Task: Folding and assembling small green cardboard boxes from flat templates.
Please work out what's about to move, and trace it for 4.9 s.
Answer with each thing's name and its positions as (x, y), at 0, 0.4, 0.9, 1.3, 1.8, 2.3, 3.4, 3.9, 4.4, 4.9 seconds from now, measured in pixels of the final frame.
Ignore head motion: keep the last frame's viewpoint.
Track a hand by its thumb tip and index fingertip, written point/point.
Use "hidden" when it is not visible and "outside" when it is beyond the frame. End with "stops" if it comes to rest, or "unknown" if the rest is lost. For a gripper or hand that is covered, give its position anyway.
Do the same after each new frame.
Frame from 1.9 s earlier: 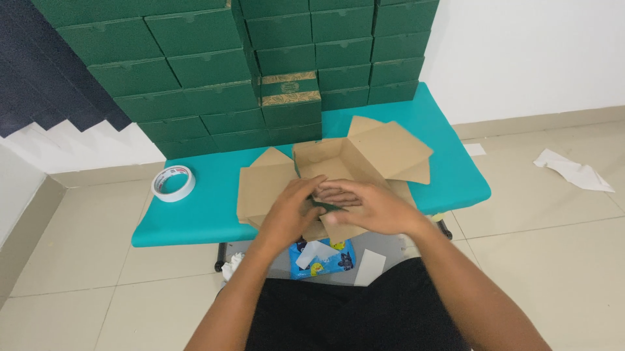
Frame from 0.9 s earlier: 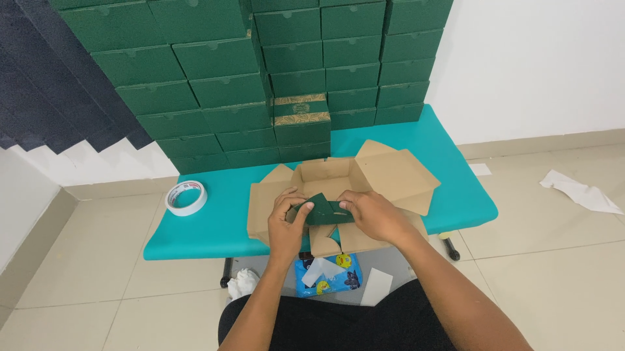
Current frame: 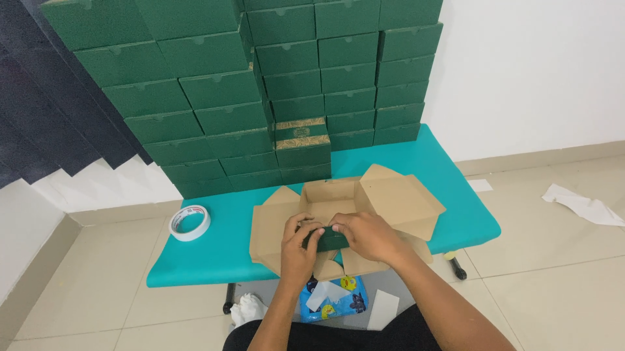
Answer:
left hand: (321, 227)/(323, 227) (329, 231)/(329, 220) (325, 232)/(327, 234) (334, 235)/(331, 238) (336, 240)/(336, 238) (334, 234)/(331, 232) (316, 207)/(310, 190) (314, 212)/(312, 189) (309, 218)/(307, 197) (327, 205)/(314, 191)
right hand: (342, 225)/(338, 235) (357, 220)/(338, 209) (403, 242)/(385, 244) (373, 217)/(368, 217) (360, 226)/(355, 231) (418, 202)/(438, 181) (377, 205)/(370, 185) (379, 215)/(374, 191) (378, 213)/(372, 193) (385, 204)/(376, 185)

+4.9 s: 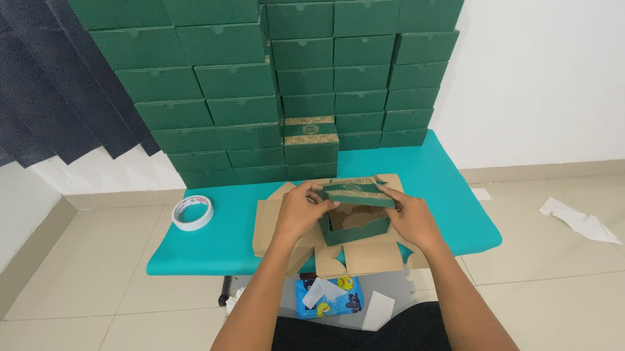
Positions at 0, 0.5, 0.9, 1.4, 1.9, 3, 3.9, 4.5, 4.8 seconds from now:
green cardboard box with gold-patterned lid: (354, 210) (355, 209) (356, 206) (352, 201) (349, 205) (347, 205) (312, 121) (309, 117) (309, 117)
left hand: (333, 204)/(320, 189) (334, 206)/(321, 191) (331, 215)/(320, 196) (339, 239)/(318, 196) (336, 222)/(328, 202) (332, 236)/(339, 221) (291, 153)/(281, 136) (296, 237)/(264, 214) (289, 235)/(261, 207)
right hand: (390, 206)/(383, 186) (391, 205)/(384, 185) (391, 203)/(385, 186) (380, 225)/(383, 190) (379, 213)/(377, 201) (375, 231)/(372, 207) (329, 140)/(336, 116) (356, 165)/(364, 144) (393, 259)/(397, 223)

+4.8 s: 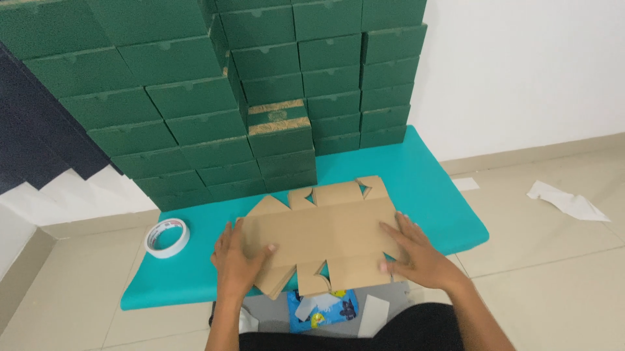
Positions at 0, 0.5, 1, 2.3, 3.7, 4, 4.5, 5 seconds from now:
left hand: (272, 250)/(241, 223) (297, 288)/(297, 265) (347, 282)/(346, 262) (346, 228)/(350, 224) (357, 232)/(363, 231) (347, 259)/(345, 224) (314, 294)/(315, 257) (320, 239)/(320, 238)
right hand: (381, 265)/(382, 226) (401, 246)/(393, 246) (403, 244)/(396, 241) (394, 215)/(386, 209) (377, 227)/(372, 225) (372, 235)/(369, 226) (372, 226)/(370, 222) (363, 226)/(360, 229)

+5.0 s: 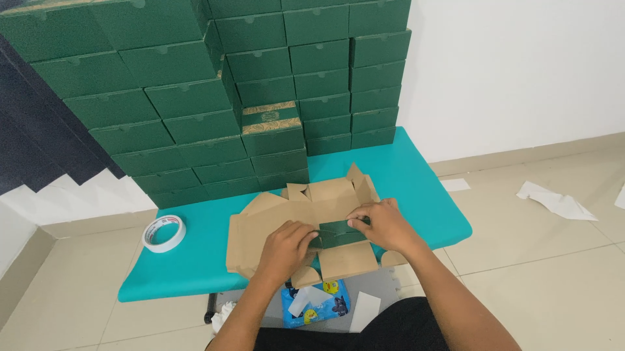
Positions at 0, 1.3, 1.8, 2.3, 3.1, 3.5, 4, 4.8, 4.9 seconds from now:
green cardboard box folded from a flat brown template: (308, 220) (347, 200) (354, 218) (340, 211) (331, 205) (333, 206) (327, 203) (333, 208) (334, 207)
left hand: (312, 232)/(313, 232) (297, 226)/(318, 207) (335, 262)/(336, 257) (315, 253)/(320, 248) (317, 224)/(309, 227) (325, 226)/(328, 212) (320, 224)/(317, 224) stops
right hand: (353, 221)/(351, 224) (367, 239)/(371, 235) (377, 297)/(357, 248) (356, 227)/(353, 233) (344, 216)/(347, 228) (336, 216)/(335, 229) (328, 216)/(333, 227) (367, 240)/(361, 242) (361, 239)/(359, 240)

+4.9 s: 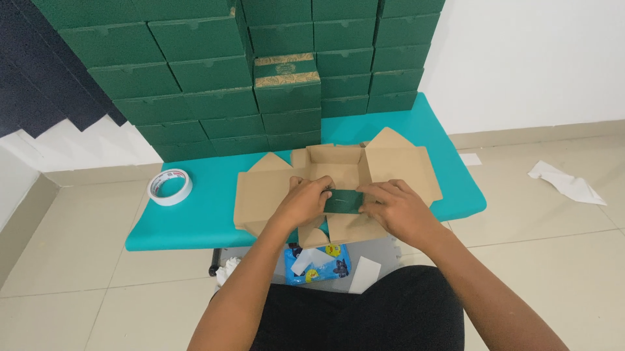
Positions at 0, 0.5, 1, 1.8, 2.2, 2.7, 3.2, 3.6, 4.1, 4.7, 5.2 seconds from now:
left hand: (324, 193)/(327, 196) (330, 189)/(335, 187) (332, 199)/(335, 195) (332, 195)/(337, 191) (333, 195)/(340, 188) (334, 197)/(341, 187) (334, 205)/(341, 193) (334, 199)/(340, 193) (335, 203)/(335, 200) (335, 169)/(328, 160) (310, 138)/(292, 126)
right hand: (369, 210)/(366, 211) (358, 180)/(354, 179) (360, 178)/(357, 175) (355, 190)/(350, 182) (356, 187)/(353, 184) (355, 188)/(352, 186) (353, 195)/(349, 195) (353, 195)/(352, 187) (358, 197)/(358, 196) (393, 174)/(398, 154) (385, 158)/(415, 124)

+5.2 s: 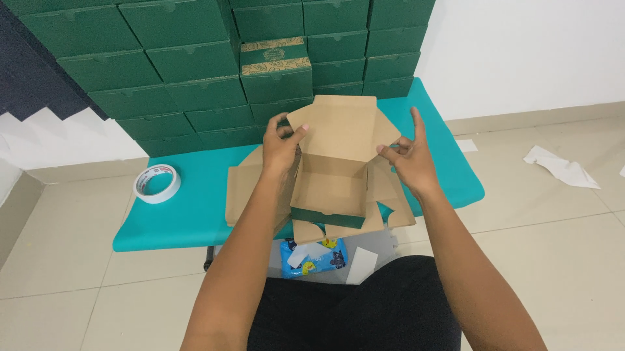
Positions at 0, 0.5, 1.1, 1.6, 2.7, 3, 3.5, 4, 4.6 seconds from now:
green cardboard box folded from a flat brown template: (335, 171) (329, 172) (331, 192) (328, 189) (328, 189) (327, 189) (323, 178) (320, 170) (320, 164)
left hand: (304, 128)/(285, 116) (288, 145)/(292, 138) (292, 178)/(285, 166) (285, 182)/(284, 167) (300, 204)/(293, 179) (315, 233)/(295, 186) (305, 194)/(292, 172) (300, 200)/(304, 181) (300, 187)/(304, 176)
right hand: (381, 149)/(412, 113) (393, 139)/(397, 126) (364, 163)/(359, 149) (369, 156)/(357, 146) (370, 187)/(363, 170) (369, 199)/(361, 172) (354, 189)/(353, 171) (352, 187)/(351, 173) (349, 180)/(351, 169)

